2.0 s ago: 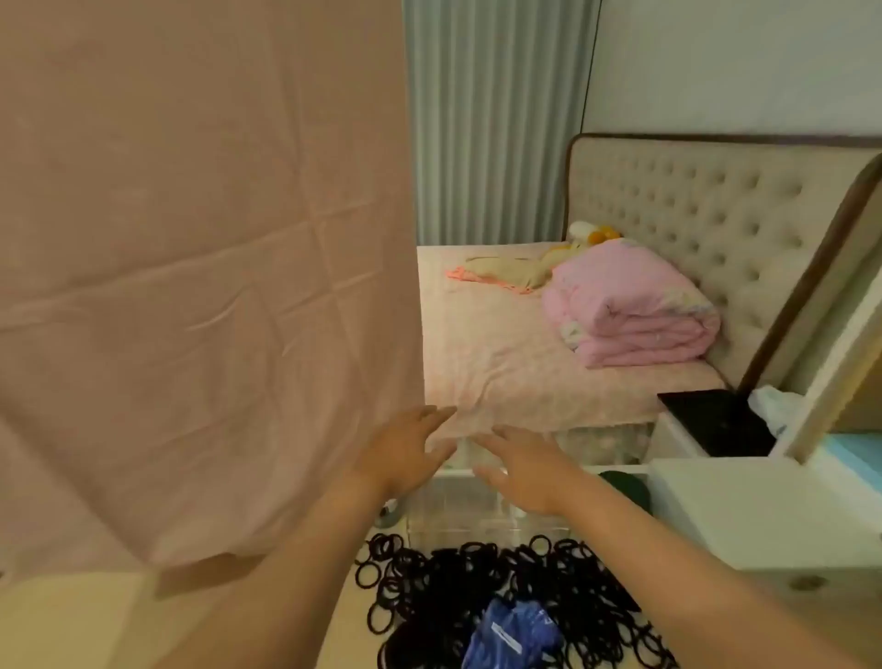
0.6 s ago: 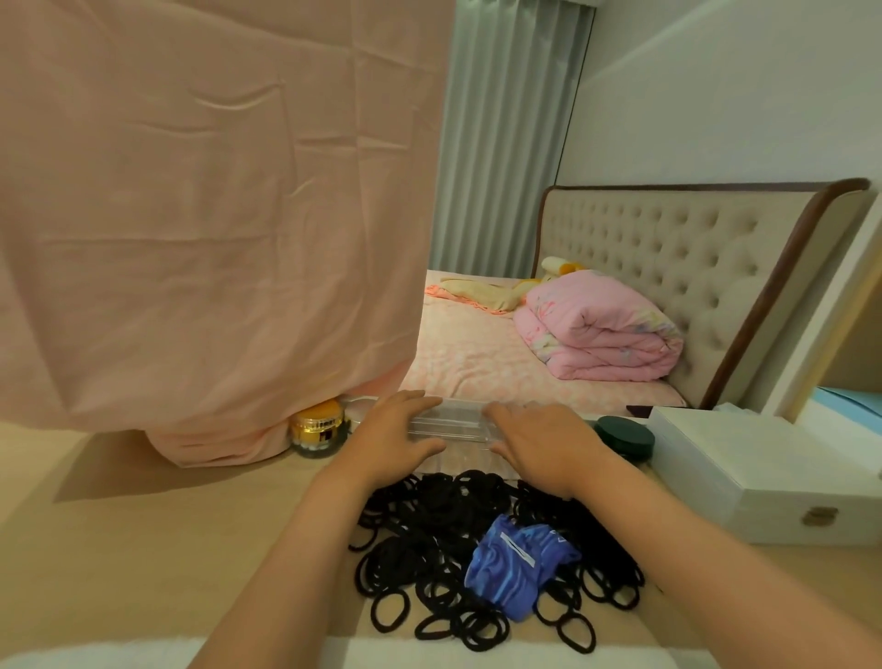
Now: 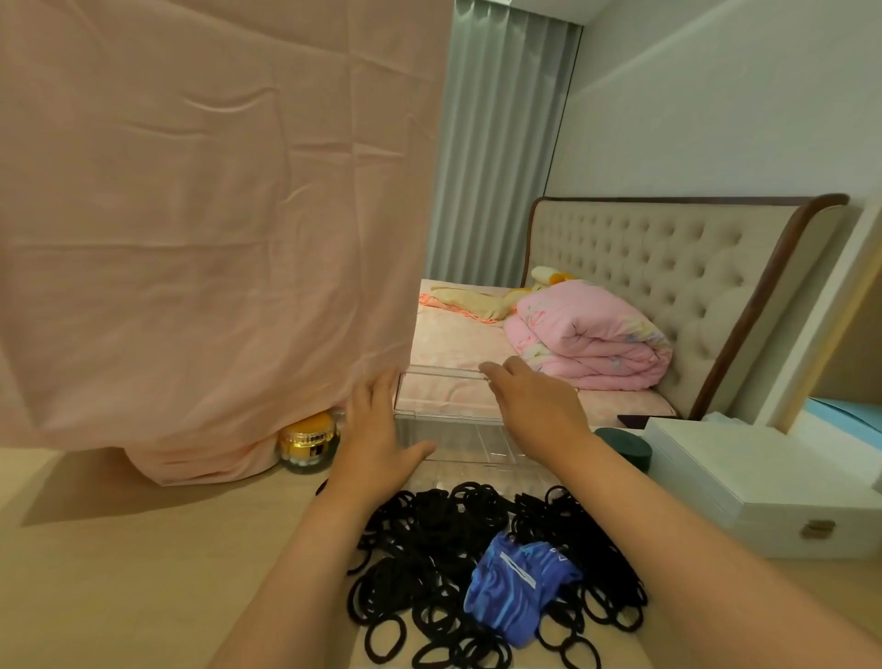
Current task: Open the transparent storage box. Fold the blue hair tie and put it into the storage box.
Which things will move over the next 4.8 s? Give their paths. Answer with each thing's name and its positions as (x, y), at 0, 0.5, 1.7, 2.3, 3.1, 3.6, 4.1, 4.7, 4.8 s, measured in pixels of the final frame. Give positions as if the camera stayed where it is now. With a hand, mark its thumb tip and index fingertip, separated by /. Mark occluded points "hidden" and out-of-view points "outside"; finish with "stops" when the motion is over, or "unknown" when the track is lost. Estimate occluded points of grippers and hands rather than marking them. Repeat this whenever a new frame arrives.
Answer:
transparent storage box lid: (469, 395) (465, 385) (507, 416) stops
blue fabric hair tie: (517, 585) (517, 585) (517, 585) (525, 575) (477, 489) (479, 457) (461, 487) (468, 491) (469, 479)
left hand: (435, 438)/(394, 362) (420, 437)/(427, 409) (476, 494)/(475, 499) (552, 527)/(554, 525) (513, 393)/(520, 380) (501, 378)/(505, 355) (468, 408)/(429, 367) (501, 452)/(490, 462) (489, 432)/(494, 444)
right hand: (501, 391)/(485, 368) (464, 391)/(466, 344) (501, 505)/(487, 504) (537, 505)/(531, 493) (522, 424)/(519, 396) (494, 437)/(476, 422) (482, 449)/(490, 403) (494, 455)/(486, 448) (497, 434)/(493, 445)

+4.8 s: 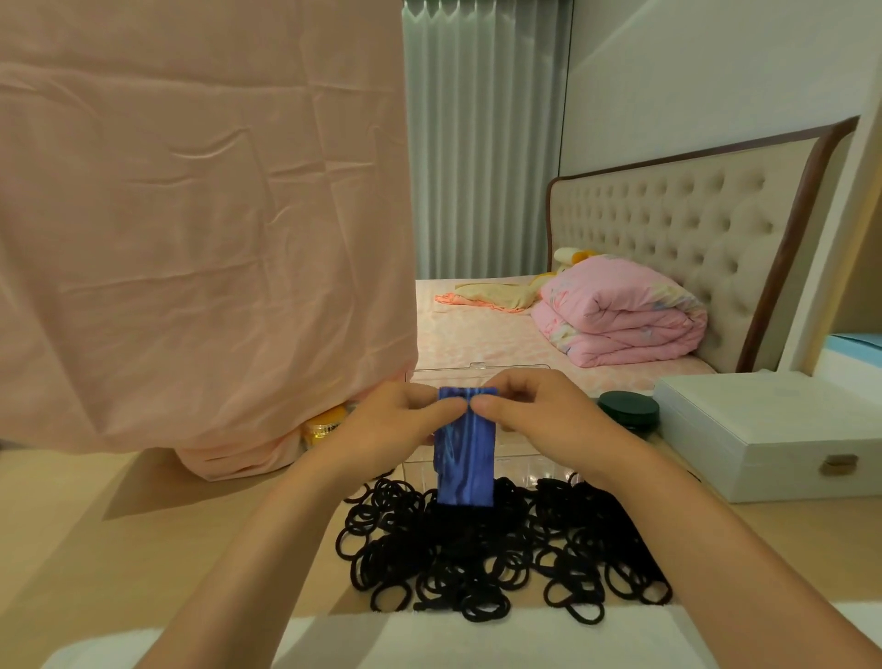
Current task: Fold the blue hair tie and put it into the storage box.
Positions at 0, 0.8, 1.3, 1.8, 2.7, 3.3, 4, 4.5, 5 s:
blue fabric hair tie: (466, 447) (476, 424) (466, 436) (465, 429) (466, 432) (451, 405) (414, 439) (409, 447) (408, 460)
left hand: (463, 397)/(475, 409) (454, 405)/(473, 390) (458, 412)/(463, 390) (458, 419)/(469, 407) (455, 442)/(469, 422) (454, 427)/(443, 402) (406, 441)/(403, 425) (400, 441)/(409, 431) (398, 446)/(418, 445)
right hand: (473, 399)/(470, 409) (484, 402)/(464, 390) (475, 414)/(467, 398) (475, 413)/(465, 406) (482, 431)/(467, 420) (456, 401)/(445, 406) (413, 425)/(424, 426) (420, 440)/(411, 436) (418, 430)/(417, 450)

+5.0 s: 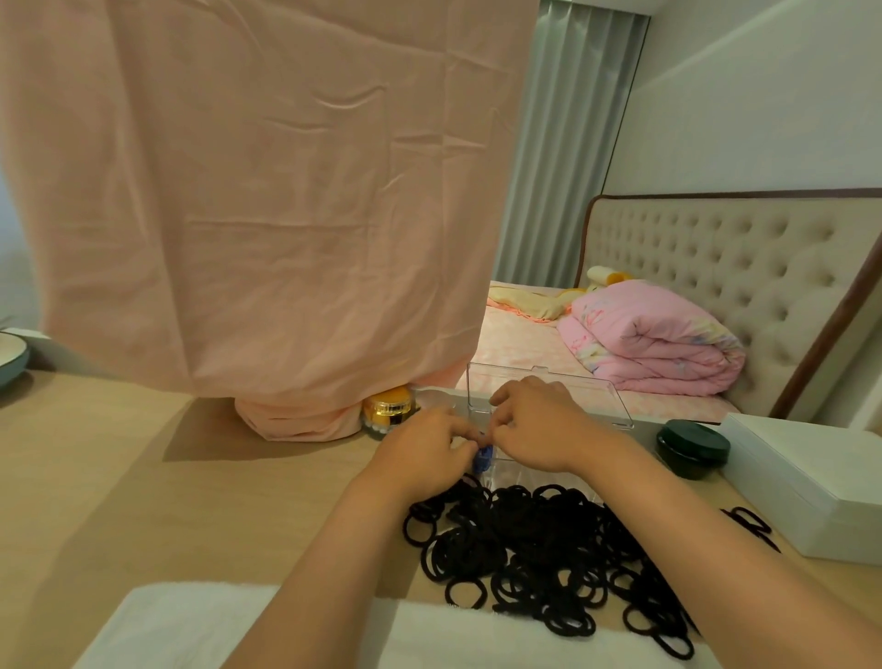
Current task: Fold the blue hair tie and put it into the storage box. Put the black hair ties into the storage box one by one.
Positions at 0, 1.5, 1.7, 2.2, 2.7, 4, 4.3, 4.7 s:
bunch of black hair ties: hidden (535, 449) (536, 446) (532, 450) (515, 426) (508, 448) (503, 456) (503, 456)
left hand: (473, 438)/(491, 440) (537, 446)/(543, 453) (538, 434)/(549, 446) (538, 444)/(540, 447) (521, 424)/(522, 424) (491, 444)/(488, 407) (493, 446)/(489, 407) (495, 445)/(493, 419)
right hand: (496, 425)/(487, 445) (547, 458)/(537, 459) (548, 463)/(537, 458) (542, 469)/(538, 451) (540, 471)/(533, 440) (502, 429)/(517, 428) (501, 413)/(512, 424) (529, 419)/(505, 417)

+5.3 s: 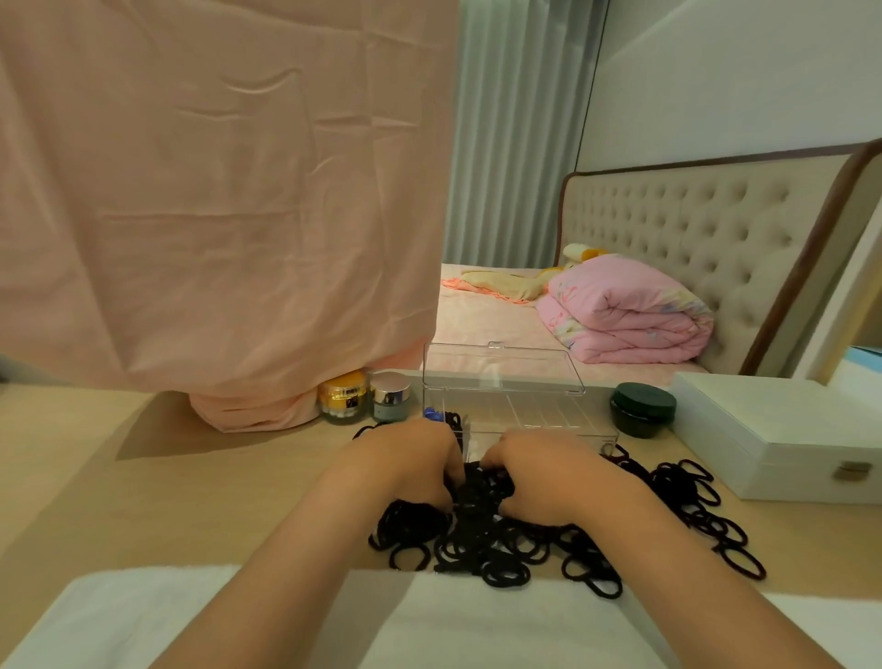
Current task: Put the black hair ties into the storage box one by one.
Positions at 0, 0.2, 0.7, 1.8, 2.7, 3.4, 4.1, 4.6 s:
bunch of black hair ties: (480, 484) (478, 482) (483, 475) (447, 431) (456, 435) (494, 427) (488, 432) (481, 440)
left hand: (454, 498)/(469, 483) (455, 486)/(461, 491) (469, 461)/(465, 464) (444, 423)/(448, 433) (443, 424)/(436, 431) (488, 411)/(491, 428) (481, 426)/(487, 432) (481, 453)/(484, 432)
right hand: (497, 503)/(482, 481) (500, 491)/(483, 474) (513, 485)/(516, 481) (480, 440)/(478, 446) (483, 452)/(479, 454) (500, 431)/(495, 434) (482, 428)/(485, 410) (485, 446)/(479, 435)

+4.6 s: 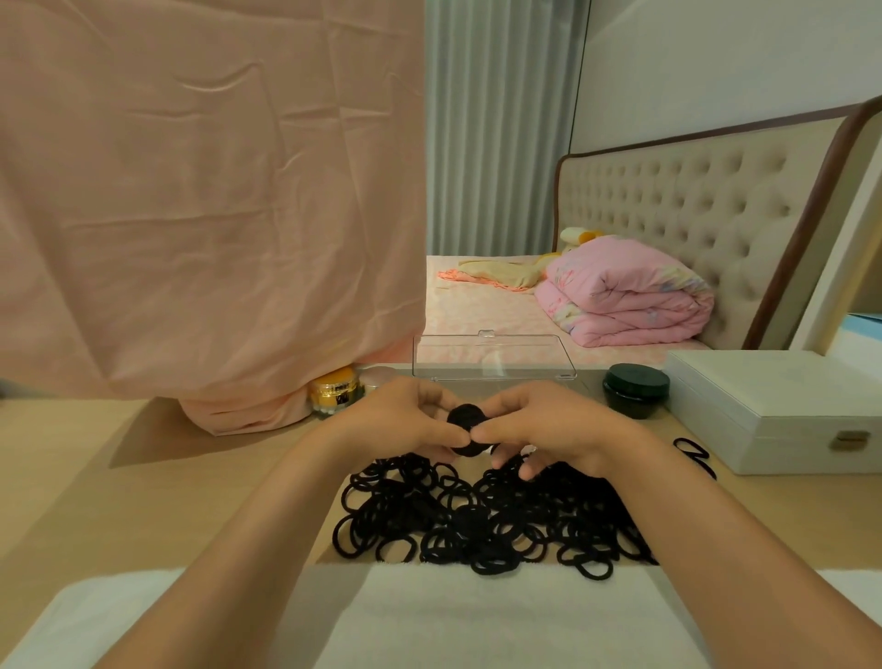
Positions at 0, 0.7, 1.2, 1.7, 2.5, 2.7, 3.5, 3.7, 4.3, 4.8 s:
bunch of black hair ties: (467, 429) (454, 369) (447, 406) stops
bunch of black hair ties: hidden hidden hidden hidden hidden (414, 470) (421, 451) (423, 449) (445, 444) (444, 447)
left hand: (466, 442)/(470, 421) (427, 375)/(424, 358) (436, 414)/(428, 369) (440, 420)/(423, 369) (409, 422)/(411, 394) (390, 450)/(402, 450) (424, 440)/(423, 453) (422, 438)/(427, 455) (454, 435)/(450, 445) (448, 451)/(449, 452)
right hand: (469, 435)/(464, 424) (449, 362)/(456, 364) (452, 393)/(456, 396) (446, 391)/(440, 403) (460, 399)/(429, 399) (447, 469)/(425, 478) (466, 467)/(463, 470) (474, 454)/(467, 458) (441, 439)/(431, 431) (440, 436)/(445, 421)

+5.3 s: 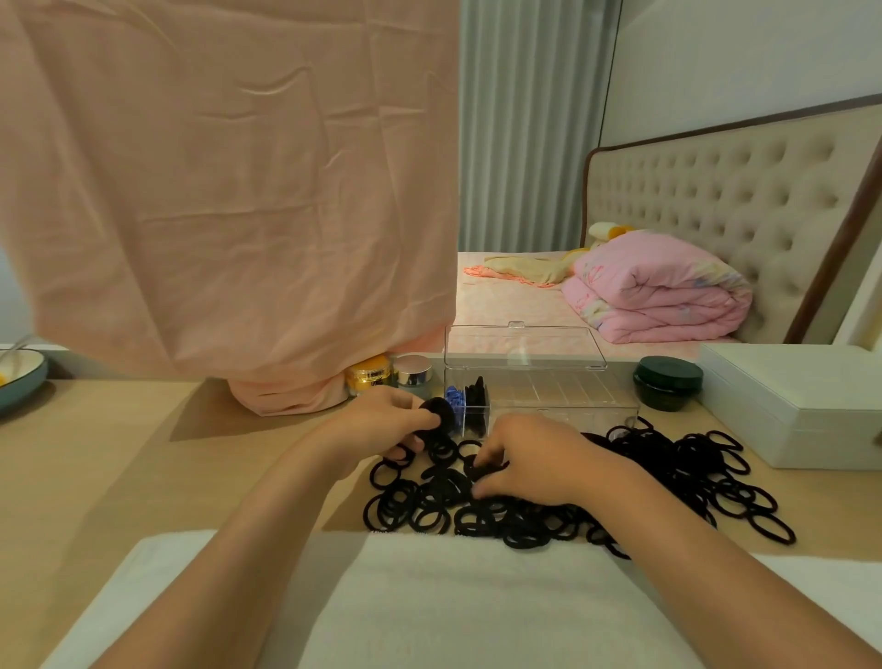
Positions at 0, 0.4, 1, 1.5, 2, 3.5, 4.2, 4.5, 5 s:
bunch of black hair ties: (437, 419) (441, 421) (476, 422) (453, 419) (479, 420) (470, 375) (473, 390) stops
left hand: (436, 416)/(439, 420) (442, 417)/(444, 423) (475, 415)/(483, 422) (456, 414)/(456, 420) (493, 424)/(490, 426) (487, 406)/(466, 381) (487, 404)/(474, 370) (484, 406)/(457, 349) (485, 408)/(477, 370)
right hand: (469, 491)/(472, 472) (479, 446)/(480, 449) (473, 428)/(482, 400) (491, 394)/(485, 395) (475, 415)/(477, 392) (468, 366)/(473, 369) (489, 363)/(473, 369) (478, 394)/(473, 399) (482, 378)/(480, 397)

